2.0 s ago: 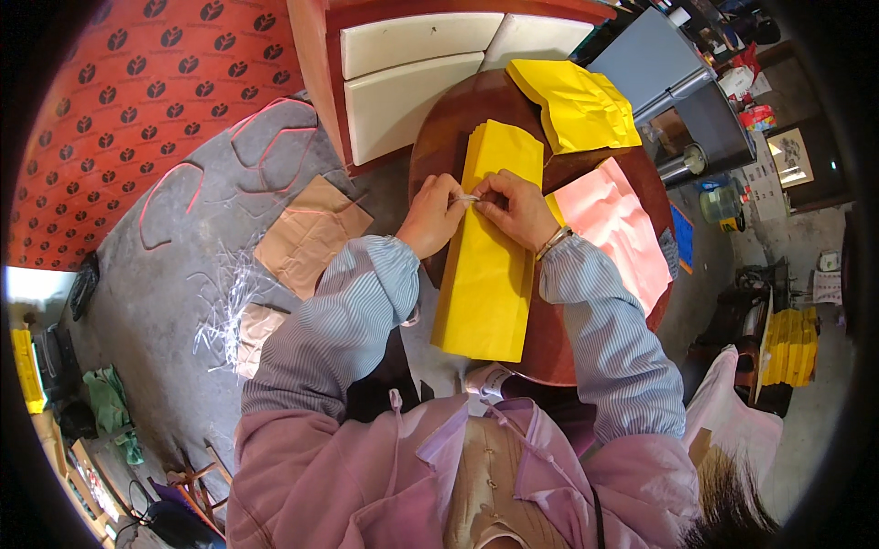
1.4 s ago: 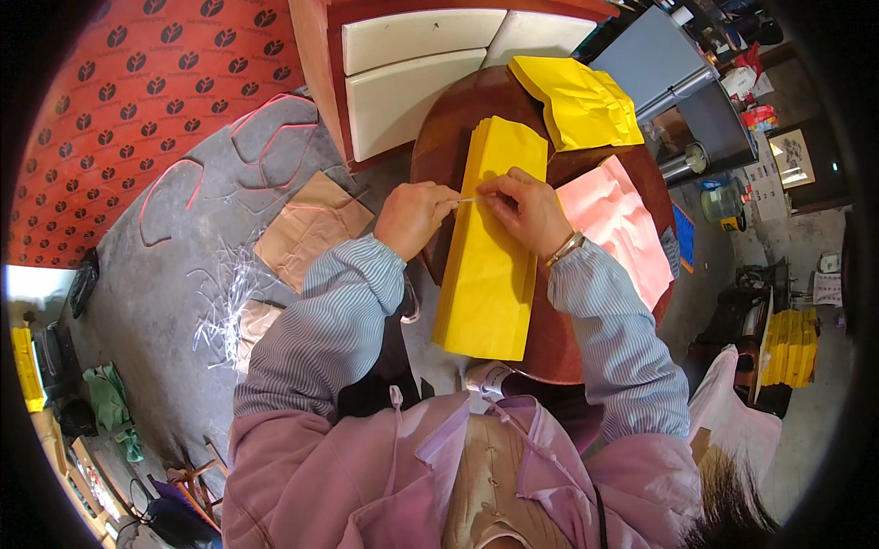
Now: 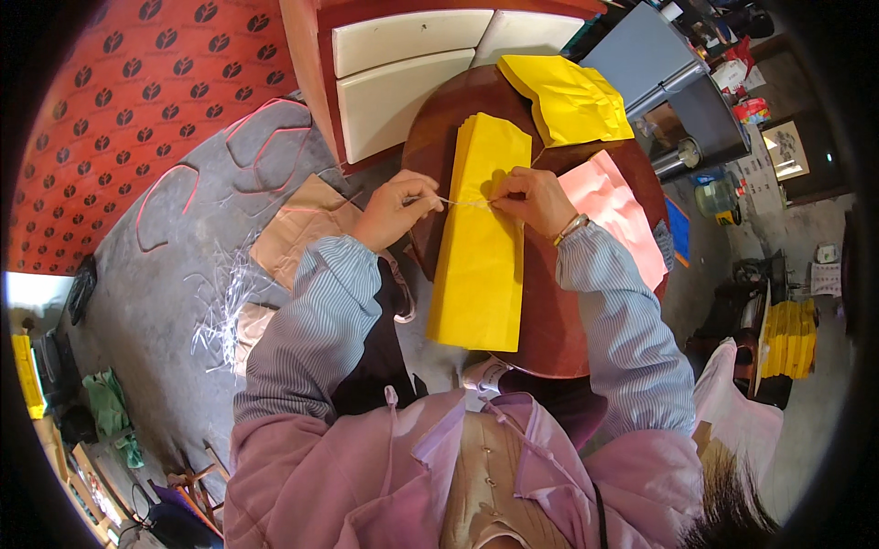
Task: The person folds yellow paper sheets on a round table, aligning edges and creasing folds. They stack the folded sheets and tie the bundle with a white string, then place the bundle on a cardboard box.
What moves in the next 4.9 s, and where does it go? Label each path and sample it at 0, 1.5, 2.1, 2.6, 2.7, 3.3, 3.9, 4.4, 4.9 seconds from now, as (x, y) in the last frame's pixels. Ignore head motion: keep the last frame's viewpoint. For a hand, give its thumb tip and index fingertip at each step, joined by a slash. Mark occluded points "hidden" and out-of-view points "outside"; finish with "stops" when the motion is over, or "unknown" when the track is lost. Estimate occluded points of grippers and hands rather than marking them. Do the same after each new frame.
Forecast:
white string: (468, 203) (462, 196) (467, 207) (460, 196) (461, 192) (463, 202) (459, 208) (473, 208) (486, 208)
left hand: (435, 197)/(439, 202) (462, 196)/(459, 192) (460, 207)/(454, 205) (454, 200)/(449, 196) (455, 199)/(452, 196) (455, 202)/(452, 198) (447, 220)/(449, 217) (511, 202)/(527, 174) (504, 211)/(512, 163)
right hand: (498, 202)/(499, 197) (470, 194)/(468, 186) (477, 218)/(479, 207) (469, 200)/(472, 197) (466, 193)/(465, 189) (461, 197)/(462, 193) (466, 188)/(468, 183) (481, 276)/(514, 227) (450, 306)/(473, 248)

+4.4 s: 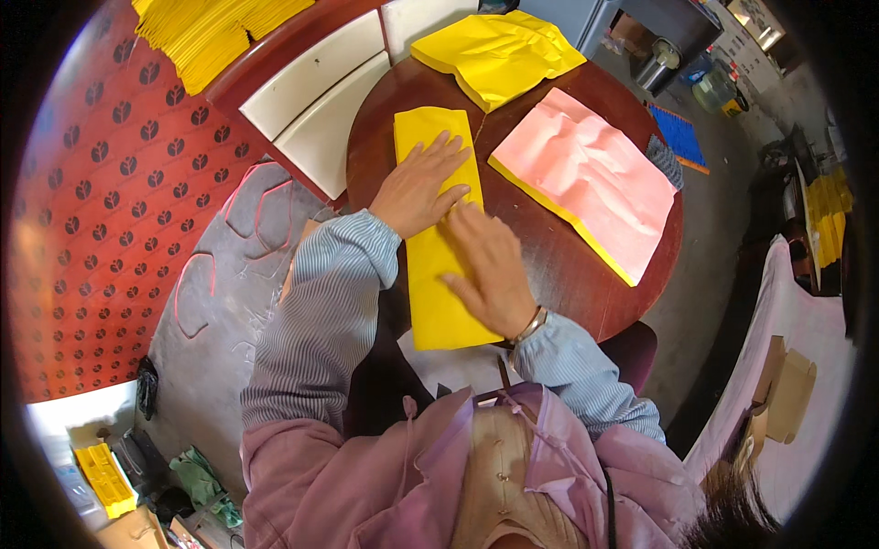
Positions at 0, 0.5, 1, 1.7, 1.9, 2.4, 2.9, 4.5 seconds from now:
bundle of folded yellow paper: (442, 231) (442, 231) (442, 231) (442, 231) (452, 229) (474, 271) (554, 206) (408, 203)
white string: (423, 209) (434, 204) (446, 199) (446, 199) (445, 198) (482, 267) (545, 244) (409, 206)
left hand: (459, 188)/(466, 152) (463, 197)/(454, 146) (450, 150)/(452, 115) (394, 200)/(377, 189) (405, 222)/(396, 211) (447, 232)/(441, 226) (517, 194)/(481, 114) (371, 131)/(352, 140)
right hand: (447, 275)/(457, 216) (431, 312)/(431, 249) (416, 345)/(399, 294) (497, 198)/(499, 175) (475, 198)/(478, 176) (494, 239)/(483, 217) (568, 207)/(562, 131) (439, 205)/(438, 183)

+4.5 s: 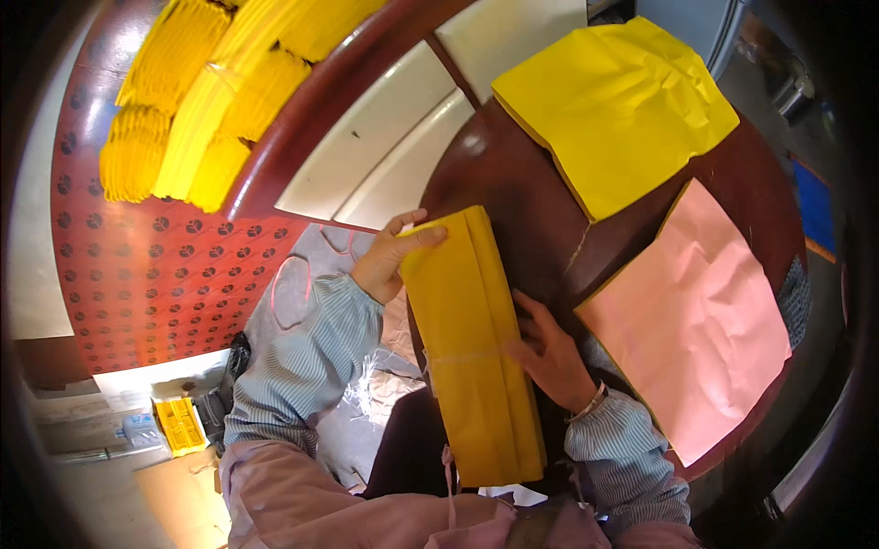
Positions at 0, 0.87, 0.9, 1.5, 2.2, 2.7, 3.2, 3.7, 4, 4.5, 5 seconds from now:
bundle of folded yellow paper: (467, 346) (454, 416) (454, 420) (58, 333) (95, 63) (161, 20) (189, 38) (184, 34) (170, 30) stops
white string: (464, 355) (448, 414) (448, 418) (72, 344) (103, 46) (169, 10) (196, 28) (190, 24) (182, 25) (169, 27) (169, 27)
left hand: (437, 230)/(425, 214) (333, 327)/(367, 330) (333, 335)/(370, 338) (88, 332)/(118, 317) (85, 188)/(98, 144) (144, 128)/(128, 114) (155, 149)/(145, 133) (154, 150)/(147, 129) (163, 55)/(159, 34) (177, 76)/(169, 52) (166, 92)/(155, 64)
right hand: (503, 350)/(517, 300) (616, 469)/(620, 418) (626, 465)/(625, 419) unknown

